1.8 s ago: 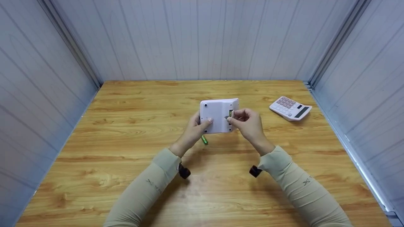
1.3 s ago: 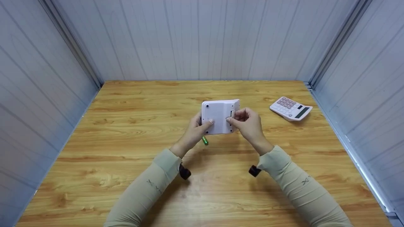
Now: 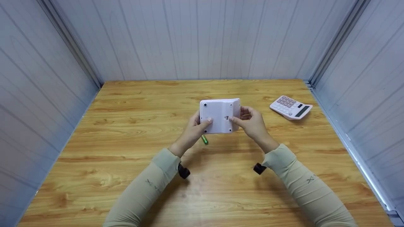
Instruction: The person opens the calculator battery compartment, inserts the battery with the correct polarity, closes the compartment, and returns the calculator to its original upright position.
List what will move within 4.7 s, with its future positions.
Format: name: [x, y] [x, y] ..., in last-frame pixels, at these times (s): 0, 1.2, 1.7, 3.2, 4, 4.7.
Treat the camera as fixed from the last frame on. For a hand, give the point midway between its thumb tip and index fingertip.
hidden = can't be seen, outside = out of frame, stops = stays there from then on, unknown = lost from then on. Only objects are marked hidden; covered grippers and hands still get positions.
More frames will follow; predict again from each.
pale pink calculator: [219, 116] [223, 117] [224, 113] [223, 117] [225, 120] [227, 124]
left hand: [210, 112] [215, 117] [214, 118] [218, 125] [217, 122] [215, 132]
right hand: [231, 112] [230, 116] [232, 117] [233, 117] [238, 117] [238, 120]

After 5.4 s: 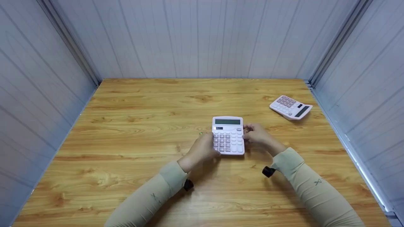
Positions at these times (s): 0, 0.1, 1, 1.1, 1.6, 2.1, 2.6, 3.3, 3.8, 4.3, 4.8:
left hand: [215, 147] [215, 149] [213, 153] [213, 153] [215, 149] [212, 126] [215, 121] [214, 125] stops
right hand: [239, 133] [239, 134] [238, 139] [238, 139] [239, 138] [245, 132] [250, 130] [260, 123] [277, 111] [291, 106] [301, 108]

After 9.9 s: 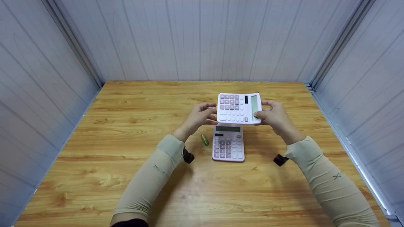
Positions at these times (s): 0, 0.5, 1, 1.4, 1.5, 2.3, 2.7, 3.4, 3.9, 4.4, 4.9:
pale pink calculator: [239, 108] [235, 112] [233, 114] [232, 116] [232, 116] [230, 117] [230, 121] [233, 124] [233, 122] [232, 120] [227, 116]
left hand: [215, 106] [216, 108] [214, 110] [213, 111] [213, 111] [208, 110] [212, 115] [218, 122] [217, 121] [217, 119] [215, 115]
right hand: [254, 107] [250, 111] [248, 113] [247, 113] [246, 113] [244, 113] [242, 116] [243, 119] [246, 111] [245, 114] [242, 111]

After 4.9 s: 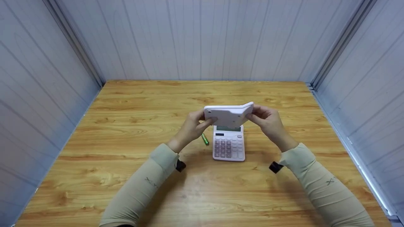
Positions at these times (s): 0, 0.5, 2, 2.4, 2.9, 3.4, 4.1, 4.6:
right hand: [243, 111] [241, 112] [242, 109] [240, 108] [235, 110] stops

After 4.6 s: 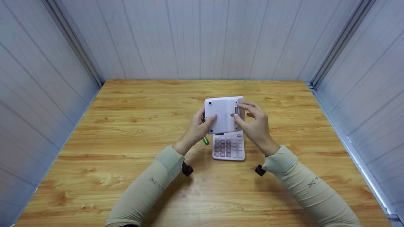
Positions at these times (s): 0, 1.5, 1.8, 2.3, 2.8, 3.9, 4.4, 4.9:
pale pink calculator: [224, 115] [222, 114] [221, 114] [220, 113] [219, 113] [219, 114] [219, 114] [216, 113]
small pale pink battery cover: [239, 113] [248, 110] [254, 109] [259, 114] [265, 119] [268, 128] stops
left hand: [214, 110] [211, 110] [210, 109] [208, 109] [208, 108] [208, 109] [208, 109] [204, 108]
right hand: [234, 109] [244, 108] [250, 108] [256, 115] [261, 119] [265, 130] stops

